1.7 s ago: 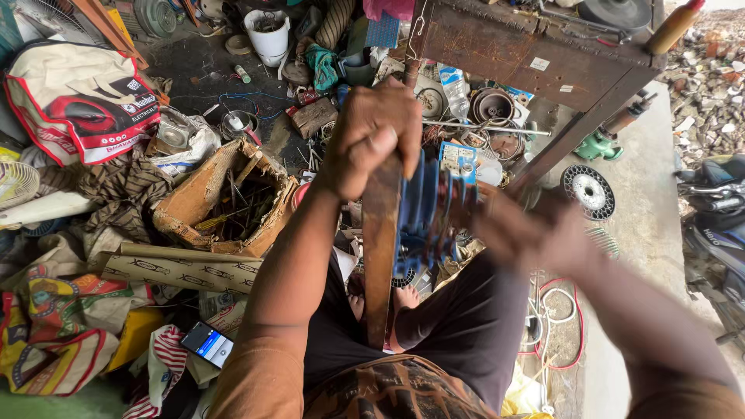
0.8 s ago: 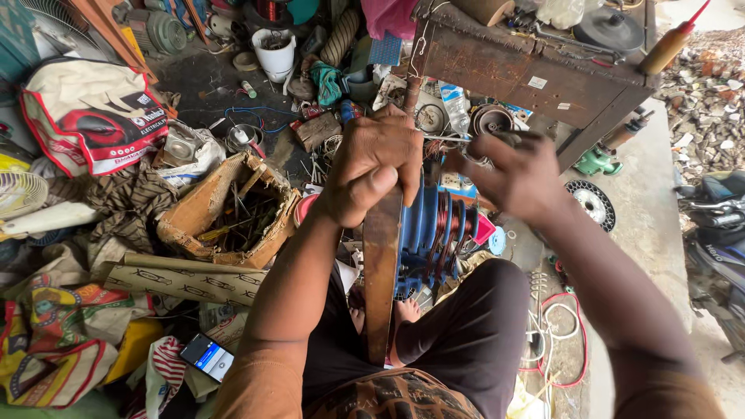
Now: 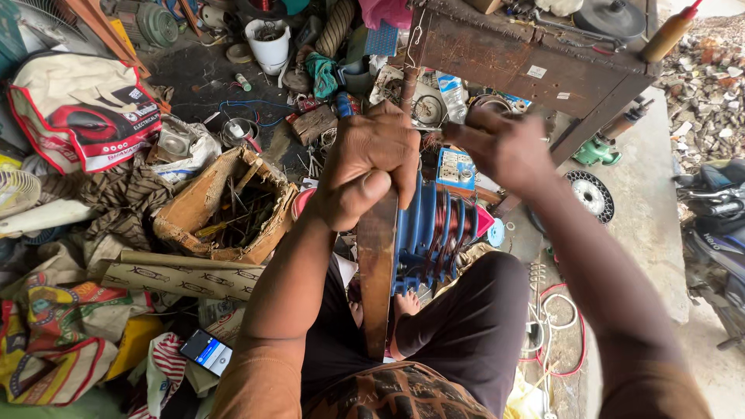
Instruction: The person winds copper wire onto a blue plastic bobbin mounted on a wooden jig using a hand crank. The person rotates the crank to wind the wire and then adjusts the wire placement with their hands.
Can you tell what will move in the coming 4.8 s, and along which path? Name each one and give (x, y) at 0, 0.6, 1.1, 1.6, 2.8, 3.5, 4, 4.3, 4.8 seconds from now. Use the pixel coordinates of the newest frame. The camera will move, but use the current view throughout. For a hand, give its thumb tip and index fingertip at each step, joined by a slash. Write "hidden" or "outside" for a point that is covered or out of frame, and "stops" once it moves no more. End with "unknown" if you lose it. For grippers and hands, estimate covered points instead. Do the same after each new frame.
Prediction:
wooden winding jig with blue bobbin: (388, 242) (385, 234) (367, 225) (384, 229) (385, 223) (371, 215) (369, 235) (377, 219) (387, 239)
copper wire coil: (445, 233) (438, 219) (424, 212) (441, 214) (425, 202) (424, 191) (434, 223) (430, 202) (431, 230)
left hand: (378, 181)/(393, 203) (376, 148)/(387, 178) (348, 123)/(368, 162) (372, 148)/(385, 180) (358, 98)/(376, 137) (355, 92)/(376, 135) (359, 151)/(377, 184) (366, 101)/(383, 144) (366, 166)/(382, 193)
right hand: (474, 149)/(453, 139) (468, 239)/(474, 232) (441, 356)/(425, 354) (483, 331)/(456, 315) (484, 261)/(491, 246) (450, 352)/(440, 344) (428, 255)/(413, 239) (465, 344)/(444, 343) (449, 184)/(435, 170)

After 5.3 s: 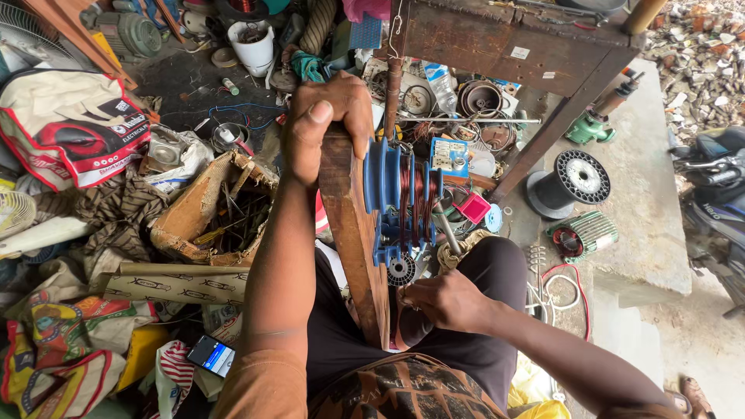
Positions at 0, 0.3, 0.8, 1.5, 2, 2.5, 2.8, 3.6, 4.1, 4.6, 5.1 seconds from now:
wooden winding jig with blue bobbin: (367, 221) (381, 226) (424, 240) (384, 221) (361, 243) (357, 226) (355, 232) (357, 232) (357, 240) (360, 233) (347, 230)
copper wire coil: (416, 200) (420, 196) (447, 224) (366, 212) (398, 232) (400, 213) (401, 219) (405, 216) (420, 244) (399, 216) (373, 212)
left hand: (321, 108)/(354, 150) (342, 104)/(365, 144) (396, 174)/(405, 189) (283, 125)/(314, 158) (362, 190)/(342, 191) (418, 293)/(375, 271) (406, 272)/(374, 236) (391, 242)/(384, 231) (405, 249)/(394, 245) (396, 248)/(388, 244) (390, 241)/(373, 241)
right hand: (419, 305)/(407, 296) (445, 341)/(427, 335) (461, 176)/(444, 171) (408, 256)/(403, 252) (439, 225)/(436, 236) (427, 198)/(425, 207) (426, 203)/(427, 213) (457, 208)/(454, 212) (377, 222)/(379, 201) (405, 172)/(406, 176) (390, 259)/(386, 267)

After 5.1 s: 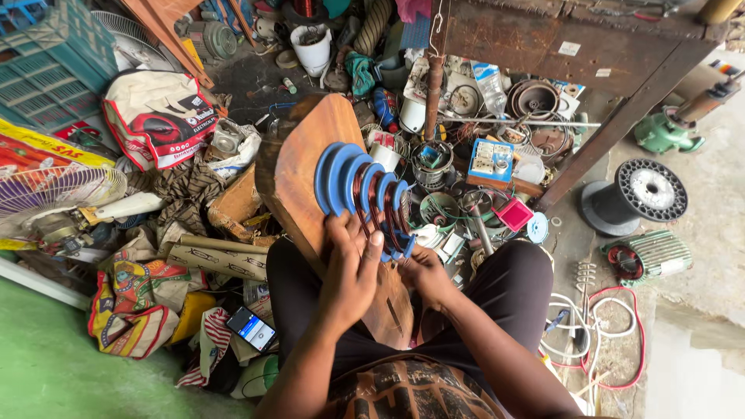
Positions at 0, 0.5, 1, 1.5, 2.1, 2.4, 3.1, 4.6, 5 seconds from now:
wooden winding jig with blue bobbin: (340, 219) (333, 204) (338, 213) (345, 214) (360, 225) (364, 226) (364, 223) (359, 217) (366, 218)
copper wire coil: (378, 207) (373, 195) (383, 193) (382, 204) (405, 208) (413, 222) (408, 220) (395, 224) (407, 222)
left hand: (379, 234)/(366, 233) (357, 208)/(371, 191) (369, 215)/(386, 205) (351, 213)/(391, 193) (374, 211)/(402, 201) (405, 232)/(392, 261) (383, 203)/(400, 233) (372, 208)/(406, 203) (385, 215)/(406, 235)
right hand: (398, 256)/(394, 264) (360, 315)/(362, 313) (398, 270)/(396, 269) (393, 350)/(381, 331) (424, 165)/(410, 160) (420, 183)/(420, 179) (428, 214)/(422, 219) (448, 239)/(440, 240) (434, 242)/(428, 238)

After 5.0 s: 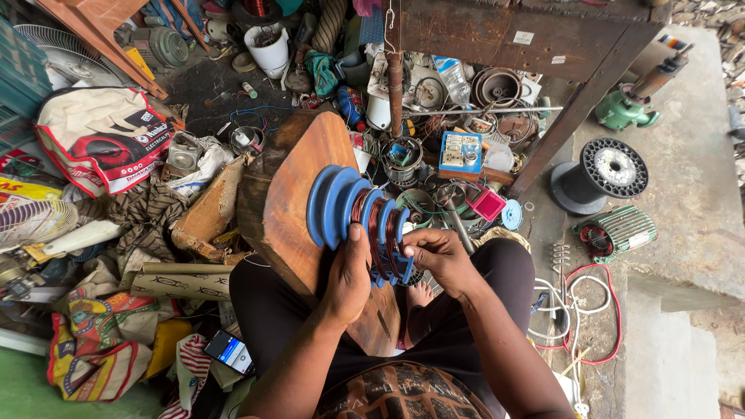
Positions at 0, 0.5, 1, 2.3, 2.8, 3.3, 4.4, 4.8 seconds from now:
wooden winding jig with blue bobbin: (335, 235) (342, 235) (346, 242) (363, 259) (433, 206) (487, 145) (480, 121) (481, 123)
copper wire coil: (380, 233) (391, 236) (404, 239) (426, 268) (461, 211) (502, 102) (482, 94) (482, 99)
left hand: (355, 230)/(379, 247) (364, 230)/(392, 206) (378, 233)/(410, 231) (407, 279)/(430, 255) (437, 184)/(479, 189) (492, 43)/(528, 81) (471, 36)/(508, 71) (476, 35)/(511, 76)
right hand: (410, 249)/(403, 245) (413, 244)/(404, 241) (410, 245)/(407, 244) (409, 244)/(396, 240) (483, 204)/(469, 204) (526, 133)/(517, 157) (486, 146)/(491, 145) (493, 146)/(495, 136)

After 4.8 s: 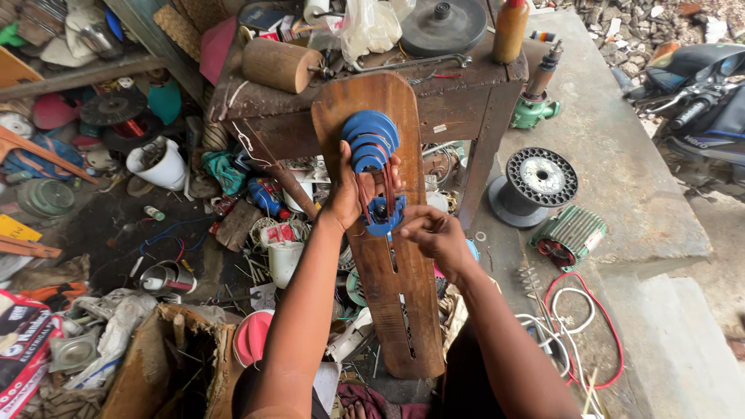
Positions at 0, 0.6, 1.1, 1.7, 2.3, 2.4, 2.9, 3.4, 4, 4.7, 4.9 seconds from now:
right hand: (408, 231)/(406, 218) (418, 196)/(422, 189) (411, 200)/(410, 196) (400, 194)/(392, 197) (398, 198)/(392, 188) (396, 201)/(392, 187) (392, 208)/(388, 184) (393, 206)/(393, 180) (391, 209)/(408, 182) (400, 193)/(394, 198) (395, 190)/(388, 199)

